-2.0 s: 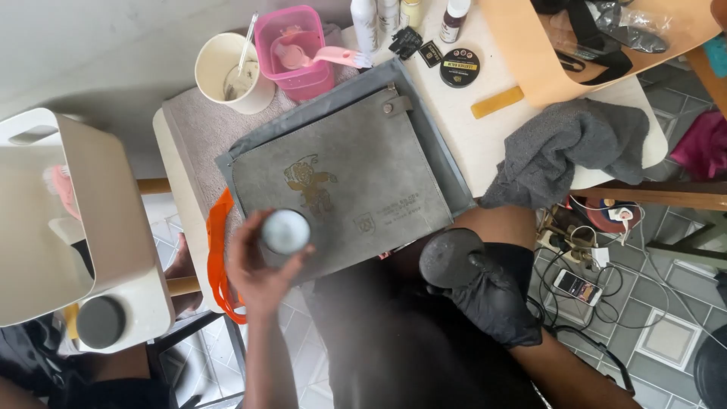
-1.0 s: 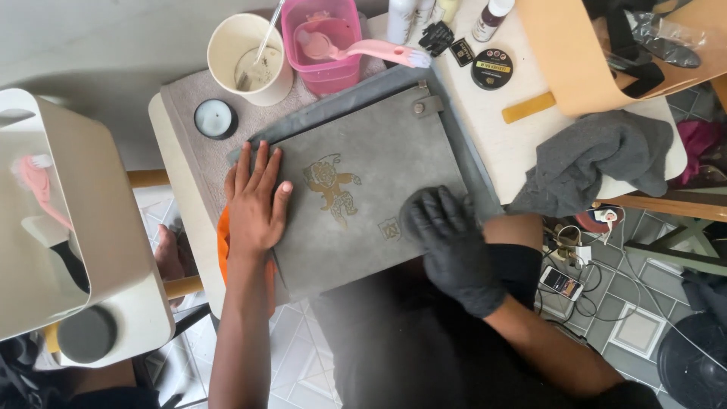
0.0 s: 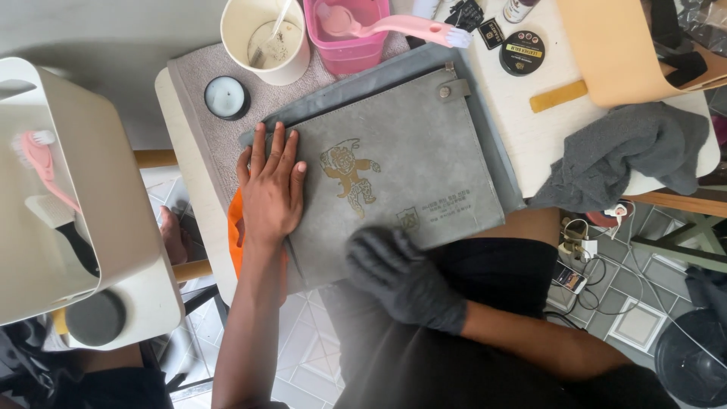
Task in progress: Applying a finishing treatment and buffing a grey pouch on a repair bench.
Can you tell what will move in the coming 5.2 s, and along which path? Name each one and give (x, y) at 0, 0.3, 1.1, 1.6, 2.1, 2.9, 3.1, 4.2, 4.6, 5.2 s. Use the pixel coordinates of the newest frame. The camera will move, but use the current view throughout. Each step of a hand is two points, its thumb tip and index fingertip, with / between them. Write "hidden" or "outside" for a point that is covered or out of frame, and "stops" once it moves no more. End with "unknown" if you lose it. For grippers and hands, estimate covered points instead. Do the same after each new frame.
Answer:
grey leather pouch: (384, 176) (385, 175) (396, 159) (397, 158) (391, 163) (388, 164) (390, 164) (396, 163) stops
round black sponge pad: (373, 253) (325, 266) (358, 228) (319, 248) (402, 151) (310, 228) (356, 171) (323, 142) (377, 138) (406, 119)
left hand: (304, 163)/(294, 131) (301, 164)/(294, 132) (304, 165)/(297, 132) (298, 165)/(295, 132) (291, 190)/(272, 126) (278, 185)/(253, 131) (278, 185)/(255, 131) (278, 180)/(259, 132) (285, 176)/(272, 133) (286, 179)/(279, 136)
right hand: (366, 281)/(346, 262) (347, 282)/(300, 279) (376, 257)/(338, 235) (329, 282)/(303, 253) (399, 171)/(383, 142) (322, 249)/(285, 226) (369, 196)/(342, 168) (337, 163)/(305, 144) (384, 160)/(356, 135) (417, 139)/(391, 113)

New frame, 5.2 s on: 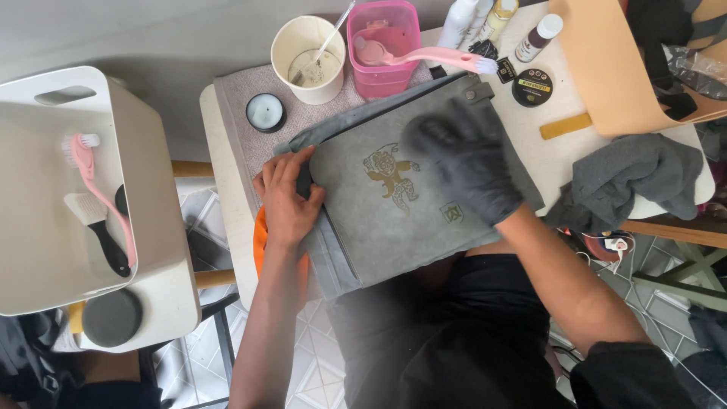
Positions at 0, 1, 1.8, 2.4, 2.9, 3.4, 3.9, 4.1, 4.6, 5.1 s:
grey leather pouch: (418, 182) (422, 196) (417, 199) (418, 191) (417, 189) (417, 189) (408, 185) (412, 183) (413, 191) (415, 192)
round black sponge pad: (428, 140) (423, 239) (437, 148) (377, 162) (406, 183) (395, 260) (510, 206) (466, 228) (434, 270) (466, 258)
left hand: (313, 190)/(311, 149) (326, 186)/(323, 161) stops
right hand: (438, 158)/(415, 134) (442, 265)/(403, 245) (428, 179)/(417, 138) (377, 192)/(356, 163) (409, 211)/(389, 186) (392, 286)/(375, 260) (512, 231)/(502, 203) (464, 253)/(448, 233) (440, 293)/(420, 273) (472, 277)/(451, 261)

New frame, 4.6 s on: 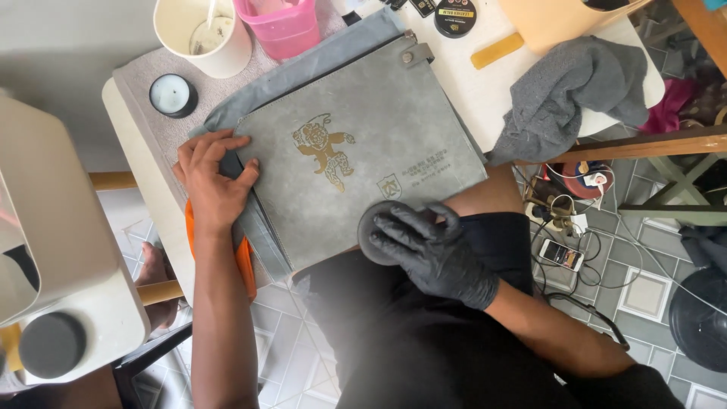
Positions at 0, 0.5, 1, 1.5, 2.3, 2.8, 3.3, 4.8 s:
grey leather pouch: (354, 155) (356, 155) (355, 152) (362, 145) stops
round black sponge pad: (387, 232) (418, 212) (472, 178) (428, 203) (422, 174) (405, 134) (421, 146) (321, 202)
right hand: (398, 255)/(373, 237) (427, 231)/(402, 218) (480, 205)/(461, 177) (430, 230)/(413, 206) (425, 210)/(404, 176) (395, 151)/(398, 117) (416, 178)/(404, 139) (343, 238)/(301, 208)

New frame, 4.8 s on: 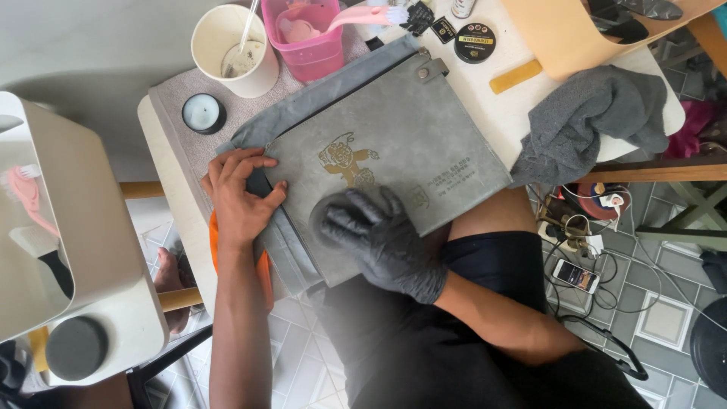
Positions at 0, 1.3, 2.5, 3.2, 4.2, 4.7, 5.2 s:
grey leather pouch: (382, 166) (383, 168) (380, 163) (382, 166) (382, 158) (385, 170) (380, 182)
round black sponge pad: (338, 219) (413, 208) (348, 206) (343, 209) (353, 276) (353, 252) (454, 276)
left hand: (286, 184)/(273, 163) (286, 185)/(273, 165) (285, 186)/(271, 165) (285, 188)/(259, 149) (273, 190)/(268, 151) stops
right hand: (358, 255)/(320, 224) (416, 238)/(396, 213) (350, 237)/(323, 217) (358, 230)/(332, 219) (367, 292)/(354, 293) (359, 283)/(335, 277) (469, 238)/(449, 213)

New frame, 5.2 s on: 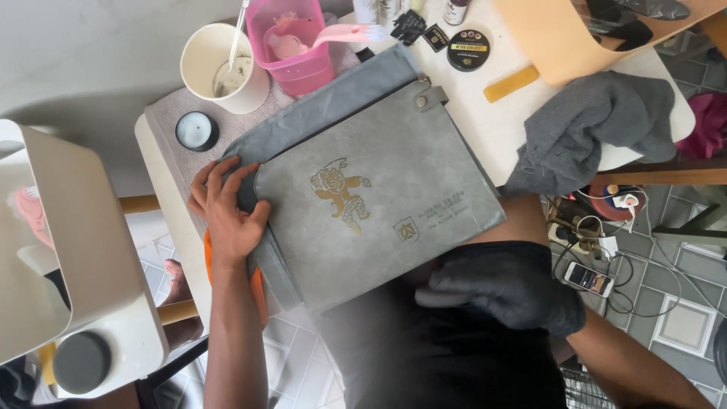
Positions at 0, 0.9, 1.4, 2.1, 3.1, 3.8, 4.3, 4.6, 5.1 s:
grey leather pouch: (373, 195) (365, 189) (363, 198) (367, 202) (367, 202) (366, 200) (366, 200) (366, 202) (362, 205)
round black sponge pad: (445, 294) (537, 236) (550, 185) (478, 183) (507, 182) (482, 175) (444, 139) (420, 111) (501, 208)
left hand: (264, 207)/(258, 169) (465, 125)/(440, 87) (405, 126)/(414, 59) (410, 134)/(422, 81) (409, 130)/(424, 70) (407, 130)/(416, 60) (417, 136)/(421, 83) (414, 138)/(421, 82) (413, 132)/(425, 92)
right hand: (462, 255)/(441, 229) (551, 246)/(547, 212) (558, 191)/(578, 165) (472, 189)/(472, 192) (512, 180)/(510, 169) (499, 175)/(492, 175) (448, 156)/(459, 153) (430, 136)/(427, 125) (492, 207)/(492, 207)

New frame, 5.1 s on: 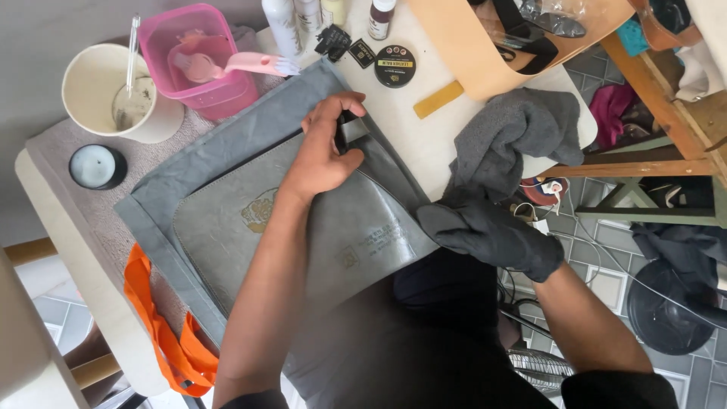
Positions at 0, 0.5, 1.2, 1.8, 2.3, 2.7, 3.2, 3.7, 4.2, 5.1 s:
grey leather pouch: (309, 225) (309, 223) (355, 329) (363, 356) (273, 407) outside outside (303, 233) stops
round black sponge pad: (444, 225) (427, 221) (537, 200) outside (322, 407) (362, 364) (409, 314) (405, 197) (282, 240) (369, 246)
left hand: (352, 154)/(359, 114) (348, 154)/(356, 116) (225, 214)/(247, 144) (78, 285)/(201, 264) outside/(44, 265) outside outside (69, 263)/(59, 240) (267, 264)/(208, 204) (294, 287)/(201, 205)
right hand: (435, 226)/(435, 225) (422, 236)/(420, 222) (537, 211)/(565, 190) outside (370, 369)/(330, 368) (324, 364)/(299, 347) (407, 282)/(395, 292) (408, 177)/(412, 154) (278, 277)/(256, 247) (361, 297)/(340, 254)

